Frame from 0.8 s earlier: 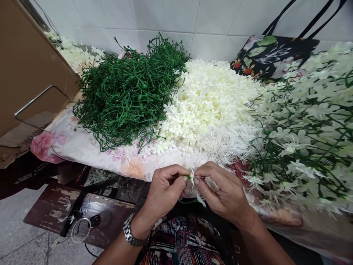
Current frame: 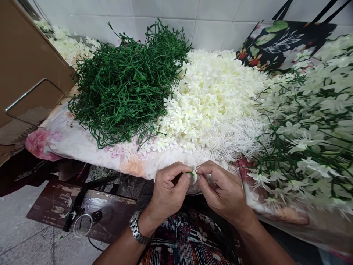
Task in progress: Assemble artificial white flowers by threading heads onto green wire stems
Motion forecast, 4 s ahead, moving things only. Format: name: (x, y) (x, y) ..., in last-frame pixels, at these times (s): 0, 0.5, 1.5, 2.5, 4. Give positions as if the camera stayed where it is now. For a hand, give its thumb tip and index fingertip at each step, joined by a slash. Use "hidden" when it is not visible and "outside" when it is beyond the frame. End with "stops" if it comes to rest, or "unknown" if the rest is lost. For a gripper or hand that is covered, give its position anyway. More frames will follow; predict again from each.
green stem with white flowers: (194, 177) (190, 181) (199, 195) (194, 186) (192, 185)
left hand: (187, 174)/(194, 180) (185, 166)/(181, 168) (193, 179)/(190, 182) (185, 173)/(192, 184) (182, 173)/(183, 185)
right hand: (201, 173)/(197, 178) (202, 172)/(200, 171) (201, 178)/(195, 184) (198, 170)/(194, 174) (194, 169)/(189, 173)

